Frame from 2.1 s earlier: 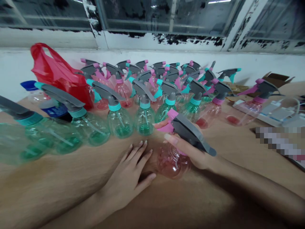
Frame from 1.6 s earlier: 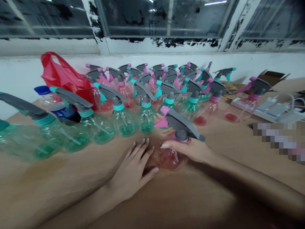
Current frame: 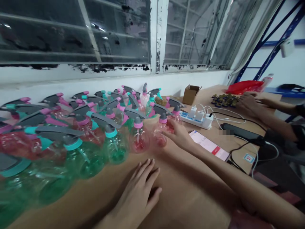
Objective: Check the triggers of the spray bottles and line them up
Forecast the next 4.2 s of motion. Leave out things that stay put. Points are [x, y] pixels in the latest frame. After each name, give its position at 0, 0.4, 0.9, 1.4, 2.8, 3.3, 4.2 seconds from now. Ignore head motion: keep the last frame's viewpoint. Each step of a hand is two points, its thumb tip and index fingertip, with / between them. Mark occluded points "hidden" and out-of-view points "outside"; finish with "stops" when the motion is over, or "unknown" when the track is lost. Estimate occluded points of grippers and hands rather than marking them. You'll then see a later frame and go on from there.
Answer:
pink spray bottle with grey head: [175, 117] [175, 117] [175, 117] [177, 120] hidden hidden outside
left hand: [157, 187]/[160, 171] [156, 188]/[159, 171] [156, 187]/[160, 170] [154, 187]/[158, 173] outside outside outside
right hand: [160, 131]/[163, 123] [158, 131]/[160, 121] [175, 119]/[180, 115] [179, 111]/[180, 107] unknown

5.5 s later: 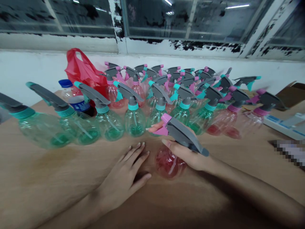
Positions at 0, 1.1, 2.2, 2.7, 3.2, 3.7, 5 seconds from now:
right hand: [162, 141]/[152, 130] [161, 138]/[159, 138] [160, 143]/[155, 128] [161, 141]/[163, 143] [161, 141]/[155, 129] [161, 142]/[156, 128] [161, 139]/[167, 144]

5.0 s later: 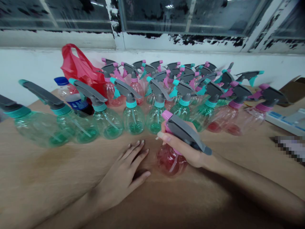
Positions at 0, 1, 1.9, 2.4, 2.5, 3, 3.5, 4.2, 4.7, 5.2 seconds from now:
pink spray bottle with grey head: [174, 149] [174, 148] [175, 148] [175, 147] [175, 147] [175, 148] [241, 148] outside outside [300, 108]
left hand: [148, 172]/[148, 150] [148, 172]/[149, 150] [148, 173]/[149, 150] [148, 173]/[149, 150] [147, 173]/[148, 150] [148, 172]/[148, 151] [148, 170]/[147, 150] [209, 167]/[213, 154] [231, 161]/[241, 150] [233, 162]/[242, 151]
right hand: [159, 137]/[166, 142] [161, 139]/[155, 128] [159, 139]/[157, 129] [160, 139]/[155, 128] [160, 139]/[155, 126] [159, 142]/[159, 134] unknown

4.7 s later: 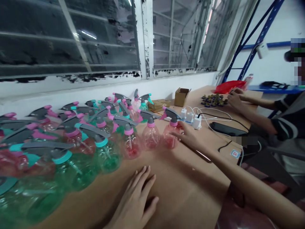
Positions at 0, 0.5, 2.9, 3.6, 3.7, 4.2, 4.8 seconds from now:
pink spray bottle with grey head: [172, 130] [167, 127] hidden [157, 143] stops
right hand: [170, 132]/[173, 127] [166, 127]/[167, 123] unknown

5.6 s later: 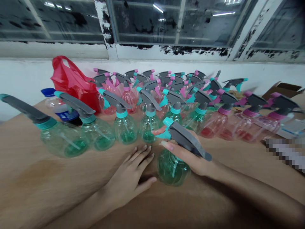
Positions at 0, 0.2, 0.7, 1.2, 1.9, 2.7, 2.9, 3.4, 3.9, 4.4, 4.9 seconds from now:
right hand: [163, 145]/[157, 136] [163, 146]/[157, 136] [163, 146]/[158, 139] [165, 146]/[159, 137] [165, 146]/[159, 137] [165, 143]/[165, 144] [163, 143]/[161, 139] [165, 144]/[159, 134] [164, 144]/[159, 135] stops

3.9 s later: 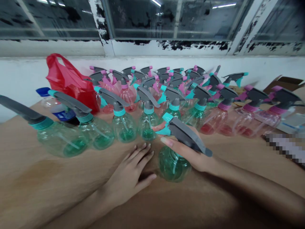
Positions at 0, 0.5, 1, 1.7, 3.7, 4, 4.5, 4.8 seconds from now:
green spray bottle with grey head: [176, 155] [176, 154] [177, 155] [177, 155] [36, 228] outside [7, 152] [9, 151]
left hand: [155, 176]/[154, 153] [155, 175]/[154, 153] [155, 175]/[154, 152] [155, 175]/[155, 152] outside/[71, 195] [7, 201]/outside [16, 158]/[4, 143] [18, 160]/[5, 141]

